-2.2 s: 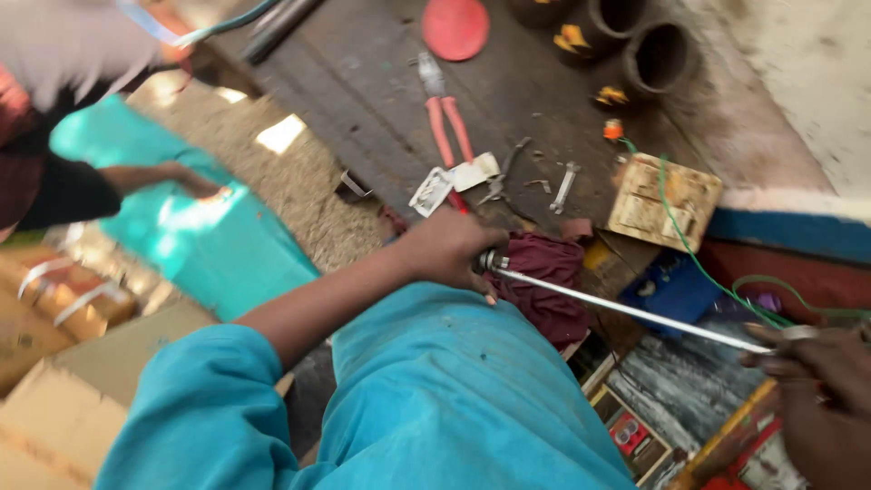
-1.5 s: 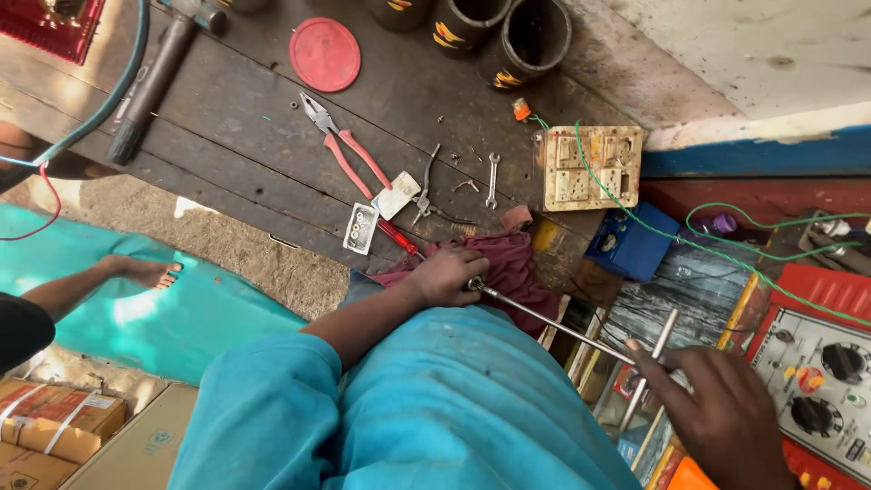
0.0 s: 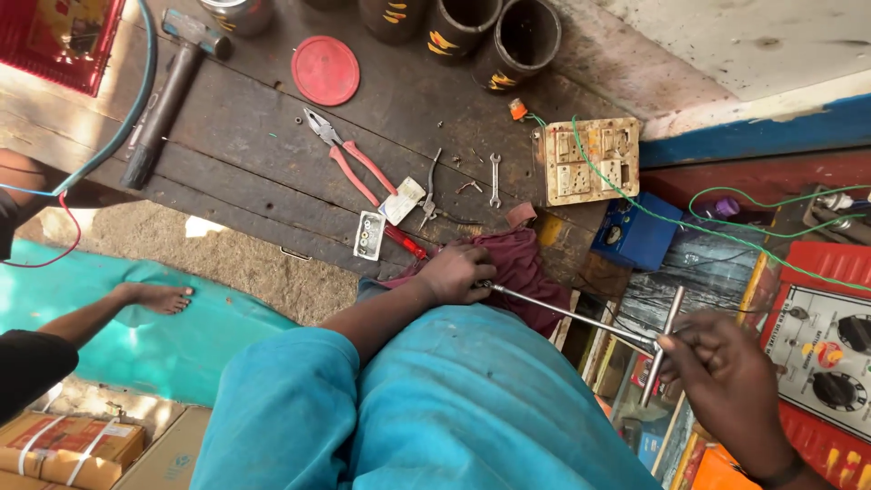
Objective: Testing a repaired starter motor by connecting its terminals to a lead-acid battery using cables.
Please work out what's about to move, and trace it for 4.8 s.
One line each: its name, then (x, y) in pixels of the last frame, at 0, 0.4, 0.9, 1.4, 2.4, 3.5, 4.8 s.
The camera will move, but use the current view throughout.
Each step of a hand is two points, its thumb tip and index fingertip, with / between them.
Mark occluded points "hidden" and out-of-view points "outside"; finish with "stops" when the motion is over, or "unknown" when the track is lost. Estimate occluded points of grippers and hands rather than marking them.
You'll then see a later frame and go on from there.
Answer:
black starter motor: (480, 284) (480, 281) (481, 280) (479, 280) (478, 277) (479, 274) (471, 257)
left hand: (487, 292)/(488, 278) (487, 289)/(488, 273) (485, 288)/(491, 272) (485, 287)/(490, 271) (485, 286)/(485, 271) (487, 284)/(490, 263) (479, 270)/(480, 247)
right hand: (669, 343)/(682, 319) (675, 360)/(656, 329) (687, 362)/(662, 323) (660, 344)/(670, 307) (674, 352)/(682, 328) (672, 365)/(660, 338) (675, 346)/(649, 313)

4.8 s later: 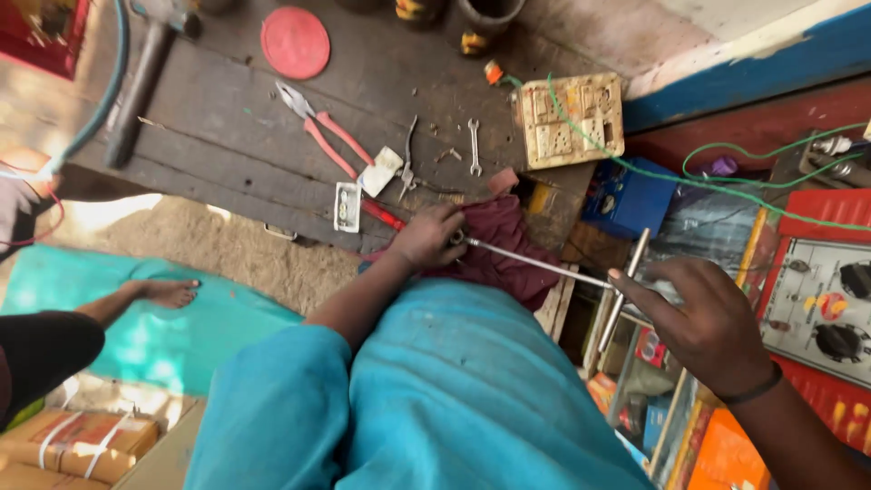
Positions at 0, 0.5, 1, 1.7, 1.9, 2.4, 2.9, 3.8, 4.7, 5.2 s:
T-handle socket wrench: (558, 269) (567, 249) (570, 264) (588, 268) (587, 262) (589, 271) (577, 260) (574, 249) (575, 258) (570, 251)
right hand: (649, 300)/(617, 268) (636, 279)/(631, 243) (629, 279)/(639, 240) (655, 286)/(649, 270) (637, 270)/(649, 243) (658, 302)/(639, 272) (644, 275)/(651, 250) (649, 279)/(638, 247) (645, 286)/(634, 255) (665, 276)/(640, 250)

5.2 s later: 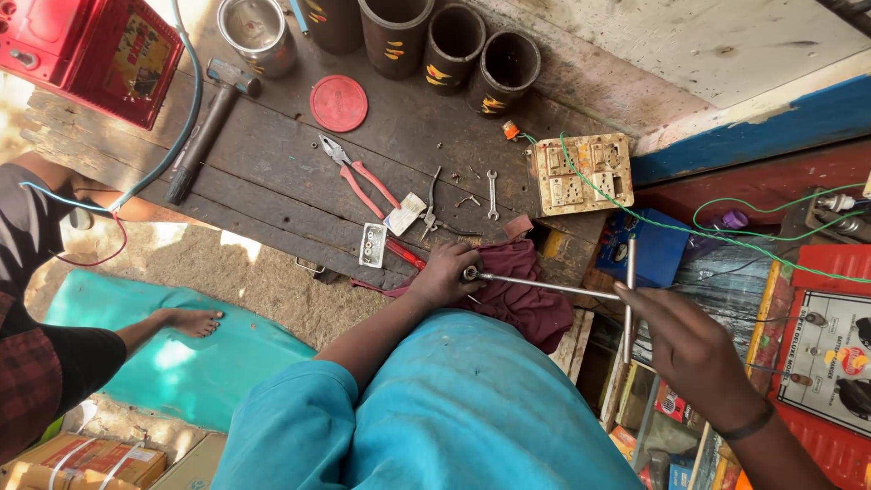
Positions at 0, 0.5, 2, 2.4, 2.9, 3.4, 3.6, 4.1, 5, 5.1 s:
T-handle socket wrench: (566, 289) (572, 295) (571, 298) (566, 304) (570, 307) (573, 303) stops
right hand: (654, 316)/(629, 290) (638, 299)/(658, 272) (643, 320)/(654, 297) (635, 333)/(621, 310) (643, 344)/(626, 306) (643, 321)/(656, 285) (650, 341)/(626, 305) (631, 317)/(656, 287) (626, 313)/(631, 288) (636, 306)/(653, 272)

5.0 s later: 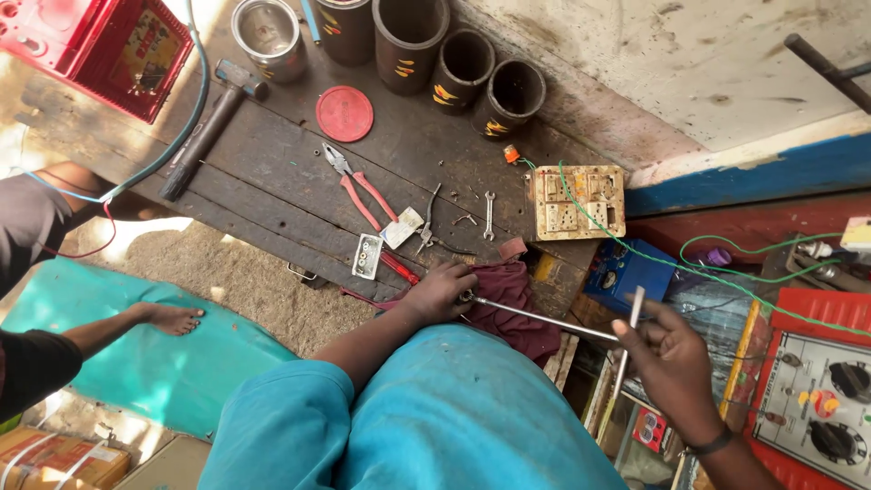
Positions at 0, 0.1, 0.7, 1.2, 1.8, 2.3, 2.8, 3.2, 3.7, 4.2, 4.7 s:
T-handle socket wrench: (563, 324) (562, 321) (560, 325) (556, 322) (556, 313) (557, 317) (544, 318) (540, 332) (538, 334) (541, 367) (524, 375)
right hand: (615, 337)/(620, 313) (624, 331)/(642, 299) (614, 348)/(620, 314) (638, 358)/(606, 322) (631, 336)/(621, 303) (620, 344)/(617, 308) (608, 341)/(607, 328) (566, 359)/(550, 325) (561, 353)/(542, 336) (566, 395)/(558, 376) (572, 394)/(557, 398)

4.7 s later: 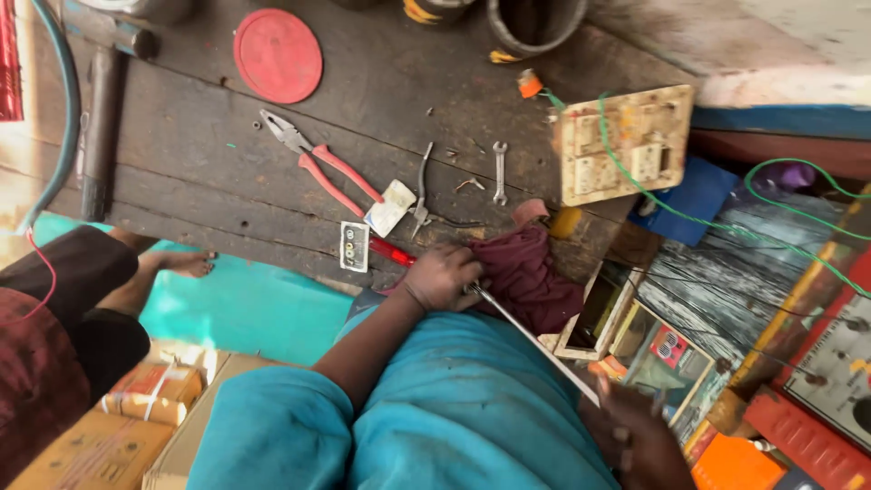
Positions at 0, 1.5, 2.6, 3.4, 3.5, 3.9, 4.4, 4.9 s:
T-handle socket wrench: (551, 358) (542, 338) (550, 339) (606, 310) (599, 317) (564, 354) stops
black starter motor: (470, 287) (476, 287) (470, 290) (478, 265) (467, 259) (475, 275) (474, 279) (480, 282)
left hand: (483, 290)/(477, 273) (483, 298)/(484, 273) (475, 295)/(470, 275) (485, 283)/(476, 232) (486, 281)/(471, 226) (486, 291)/(463, 217) (489, 300)/(487, 258) (487, 293)/(490, 258)
right hand: (606, 390)/(586, 378) (594, 409)/(567, 341) (591, 375)/(584, 354) (663, 375)/(651, 354) unknown

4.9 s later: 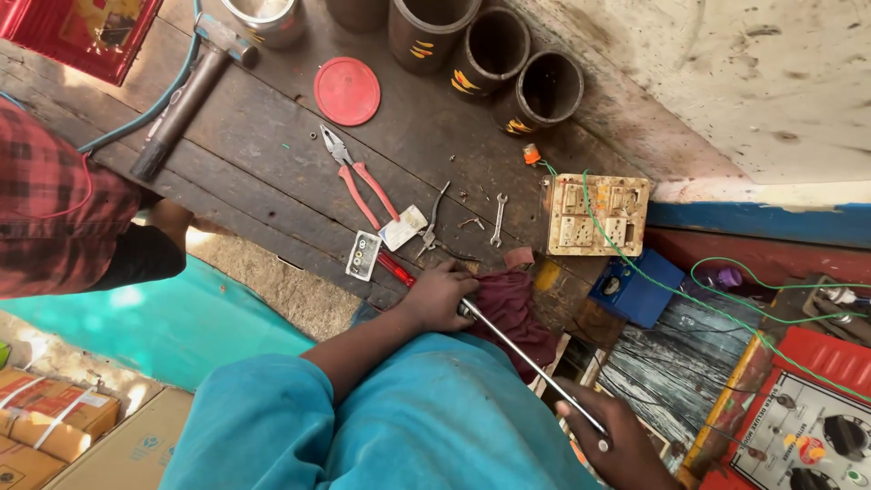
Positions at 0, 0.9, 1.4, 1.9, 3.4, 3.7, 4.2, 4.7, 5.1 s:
T-handle socket wrench: (538, 370) (530, 371) (528, 373) (530, 374) (494, 295) (541, 423) stops
black starter motor: (464, 308) (457, 310) (456, 310) (457, 313) (413, 330) (441, 364) (468, 432) (428, 392) outside
left hand: (468, 319)/(476, 288) (460, 320)/(470, 296) (462, 317)/(468, 295) (463, 313)/(468, 292) (394, 321)/(407, 292) (401, 328)/(456, 317) (439, 375)/(502, 373) (415, 372)/(437, 340) outside/(411, 415)
right hand: (558, 409)/(551, 378) (570, 420)/(557, 426) (576, 421)/(556, 433) (574, 410)/(559, 426) (499, 334)/(507, 304) (494, 409)/(504, 347) outside/(527, 469) (511, 326)/(500, 321) (501, 201)/(509, 203)

